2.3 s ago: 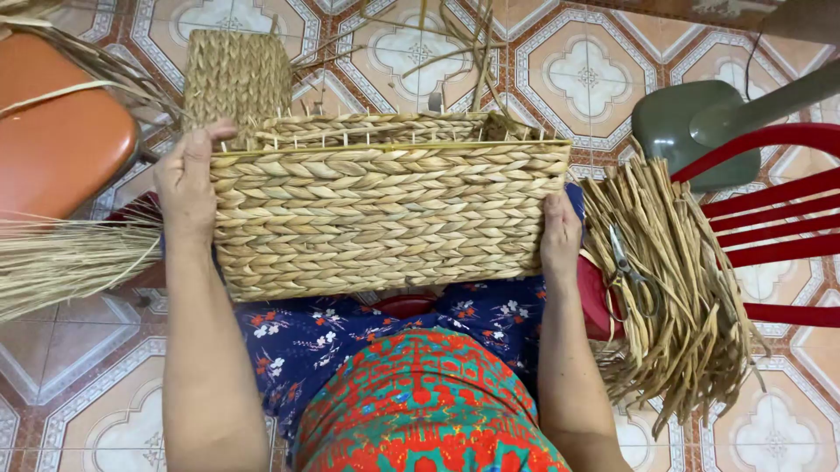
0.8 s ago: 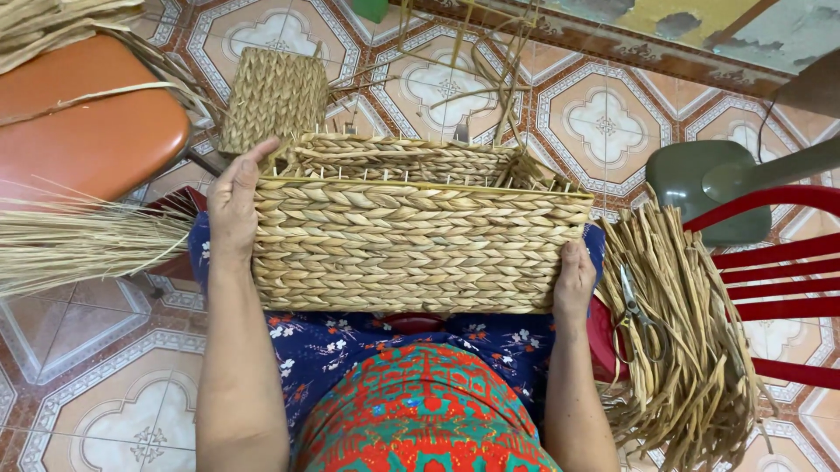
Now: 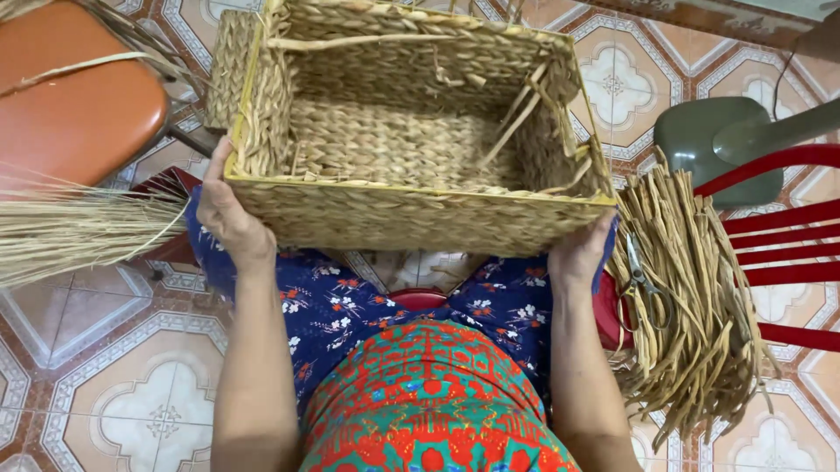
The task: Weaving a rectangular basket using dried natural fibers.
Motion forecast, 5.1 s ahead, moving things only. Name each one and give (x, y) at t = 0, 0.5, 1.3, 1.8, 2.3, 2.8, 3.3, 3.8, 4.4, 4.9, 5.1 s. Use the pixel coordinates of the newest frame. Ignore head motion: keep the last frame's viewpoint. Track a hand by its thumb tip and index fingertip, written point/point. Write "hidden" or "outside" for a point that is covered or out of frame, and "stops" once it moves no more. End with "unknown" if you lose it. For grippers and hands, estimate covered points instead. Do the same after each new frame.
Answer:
large rectangular woven basket: (413, 138) (412, 154) (422, 142) (425, 158) (413, 162) (415, 157) (434, 175) (453, 184) (434, 189) (415, 181) (418, 186)
left hand: (212, 180)/(227, 143) (282, 210)/(265, 185) (436, 216)/(437, 210) (444, 164)/(454, 149) (312, 174)/(298, 174) (515, 240)/(503, 249) (590, 227)/(549, 211) (388, 214)/(359, 225) (378, 207)/(380, 205) (352, 193)/(353, 186) (355, 196)/(358, 188)
right hand: (615, 213)/(599, 181) (554, 225)/(551, 201) (560, 198)/(580, 169) (583, 181)/(617, 150) (561, 203)/(568, 184) (574, 129)/(556, 119) (505, 271)/(578, 209) (537, 262)/(565, 219) (591, 245)/(579, 203) (702, 251)/(701, 245) (685, 259)/(696, 256)

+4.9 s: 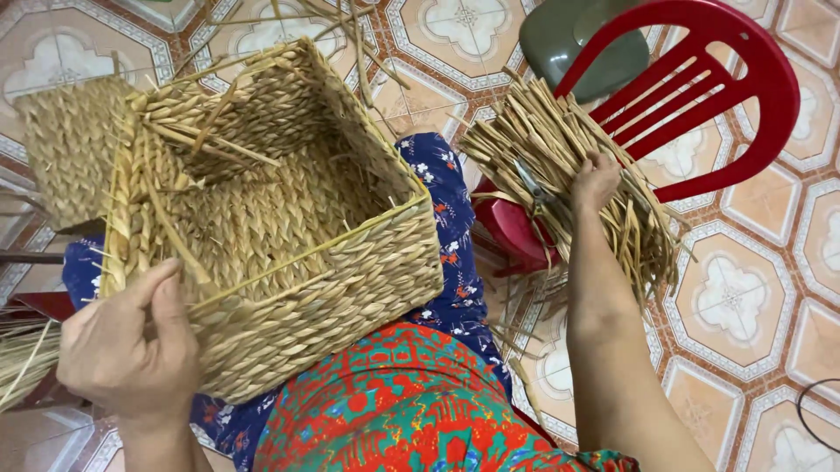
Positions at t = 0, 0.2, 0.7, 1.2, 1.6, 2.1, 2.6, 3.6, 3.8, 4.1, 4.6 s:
large rectangular woven basket: (276, 220) (281, 224) (273, 219) (328, 199) (397, 195) (417, 185) (396, 191) (276, 296) stops
long flat dried fiber strand: hidden hidden hidden hidden hidden hidden outside (405, 259) (408, 271) (373, 293) (318, 449)
left hand: (170, 281)/(169, 272) (172, 283)/(173, 273) (177, 329)/(161, 321) outside outside outside outside (319, 336)/(332, 313) (174, 385)/(178, 365) (110, 441)/(106, 422) (304, 461)/(288, 454)
right hand: (590, 158)/(588, 153) (581, 172)/(589, 165) (597, 135)/(603, 129) (508, 148)/(500, 146) (551, 147)/(540, 138) (582, 156)/(571, 143) (578, 160)/(546, 146) (656, 208)/(633, 214) (657, 192)/(643, 204) (645, 192)/(632, 198) (421, 422)/(398, 368)

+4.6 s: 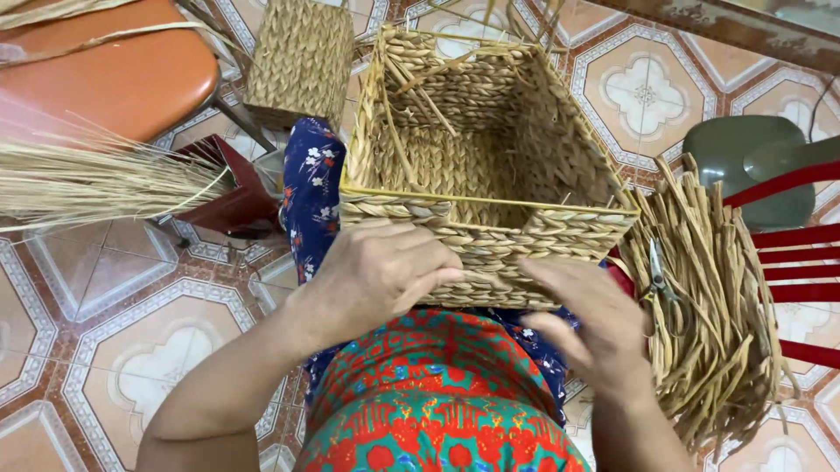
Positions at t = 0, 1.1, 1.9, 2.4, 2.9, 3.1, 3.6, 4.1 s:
metal scissors: (659, 285) (659, 285) (648, 285) (674, 295) (681, 222) (660, 212) (741, 186) (569, 261)
long flat dried fiber strand: (466, 275) (585, 308) (559, 257) (556, 259) (584, 256) (577, 254) (552, 260) (546, 246)
left hand: (452, 278)/(442, 267) (584, 317)/(592, 292) (559, 260)/(553, 257) (565, 242)/(560, 237) (584, 257)/(584, 252) (567, 256)/(566, 254) (561, 253)/(553, 259) (547, 228)/(544, 228)
right hand: (522, 315)/(533, 262) (616, 315)/(613, 306) (644, 309)/(665, 298) (660, 304)/(683, 297) (613, 270)/(656, 215) (594, 239)/(643, 202) (665, 210)/(696, 183) (525, 304)/(571, 247)

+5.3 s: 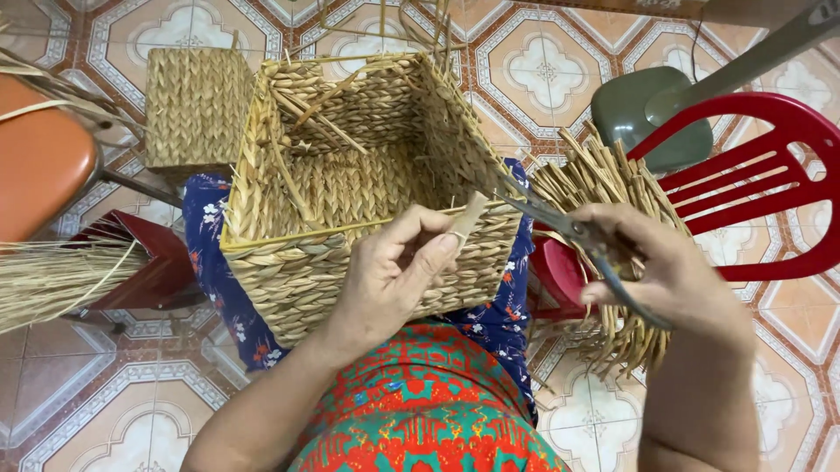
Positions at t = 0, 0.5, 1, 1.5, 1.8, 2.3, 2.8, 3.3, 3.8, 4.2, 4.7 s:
metal scissors: (581, 236) (601, 236) (597, 247) (604, 256) (599, 259) (582, 269) (627, 248) (609, 260) (591, 248) stops
long flat dried fiber strand: (453, 239) (461, 253) (457, 260) (472, 261) (479, 262) (487, 265) (493, 261) (488, 289) (489, 310) (392, 313) (373, 319)
left hand: (450, 242)/(456, 239) (459, 256)/(460, 248) (450, 267)/(451, 260) (463, 263)/(464, 258) (475, 267)/(472, 261) (485, 266)/(483, 262) (488, 261)/(487, 257) (488, 285)/(479, 287) (504, 310)/(507, 304) (386, 316)/(382, 317) (319, 330)/(316, 321)
right hand: (578, 304)/(578, 219) (639, 306)/(583, 202) (631, 314)/(575, 224) (647, 315)/(597, 232) (631, 315)/(592, 242) (599, 328)/(571, 263) (628, 310)/(598, 249) (593, 278)/(615, 253) (556, 296)/(559, 287) (661, 264)/(665, 268) (608, 250)/(608, 238)

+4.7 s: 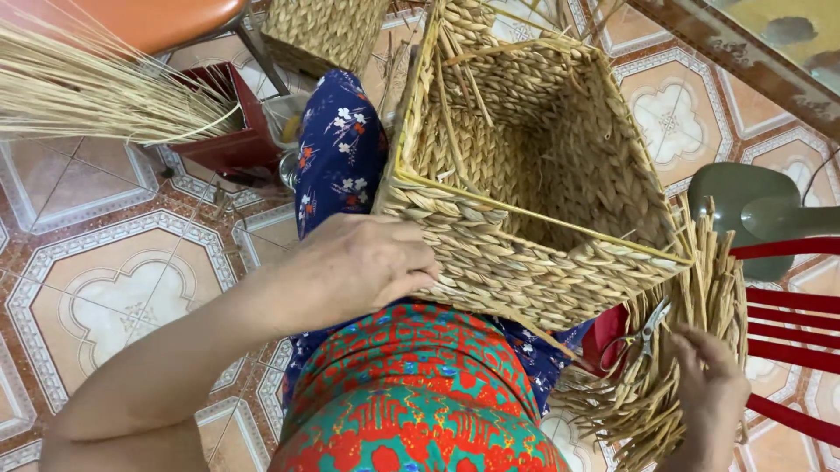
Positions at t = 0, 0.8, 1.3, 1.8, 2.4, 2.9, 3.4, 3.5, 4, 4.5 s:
large rectangular woven basket: (525, 173) (519, 168) (516, 158) (522, 162) (522, 165) (527, 168) (529, 172) (531, 173) (530, 165) (529, 161)
long flat dried fiber strand: (486, 304) (525, 297) (521, 299) (484, 292) (455, 277) (484, 295) (495, 289) (495, 295) (490, 293) (497, 291)
left hand: (430, 287)/(425, 276) (408, 213)/(400, 196) (416, 202)/(419, 186) (416, 206)/(421, 186) (414, 178)/(425, 164) (396, 183)/(398, 177) (402, 205)/(404, 192) (399, 207)/(403, 193) (406, 190)/(408, 185) (401, 195)/(403, 192)
right hand: (670, 342)/(674, 330) (528, 306)/(523, 296) (526, 312)/(495, 317) (493, 305)/(467, 325) (476, 280)/(481, 263) (437, 184)/(439, 187) (426, 197)/(433, 201) (425, 199)/(434, 204) (428, 192)/(429, 193) (419, 192)/(427, 196)

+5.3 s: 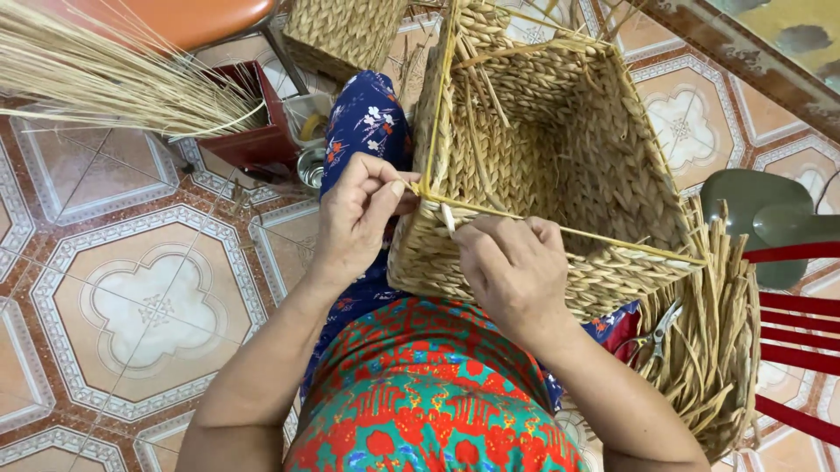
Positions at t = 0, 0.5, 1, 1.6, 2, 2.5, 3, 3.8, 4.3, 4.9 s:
large rectangular woven basket: (541, 168) (544, 170) (544, 182) (541, 181) (557, 172) (533, 156) (524, 158) (533, 155) (532, 160) (542, 159)
long flat dried fiber strand: (454, 231) (455, 218) (419, 261) (507, 300) (455, 334) (527, 225) (517, 208) (600, 103) (601, 109) (533, 90)
left hand: (400, 179)/(397, 180) (377, 183)/(380, 178) (426, 205)/(433, 194) (443, 213)/(440, 203) (442, 204)/(443, 202) (424, 184)/(416, 175) (420, 173)/(425, 173) (443, 186)/(437, 180) (443, 196)/(440, 184) (442, 195)/(435, 187)
right hand: (470, 239)/(465, 234) (469, 243)/(459, 225) (407, 315)/(396, 298) (614, 235)/(607, 185) (554, 251)/(574, 257) (528, 232)/(544, 239) (508, 219)/(529, 188) unknown

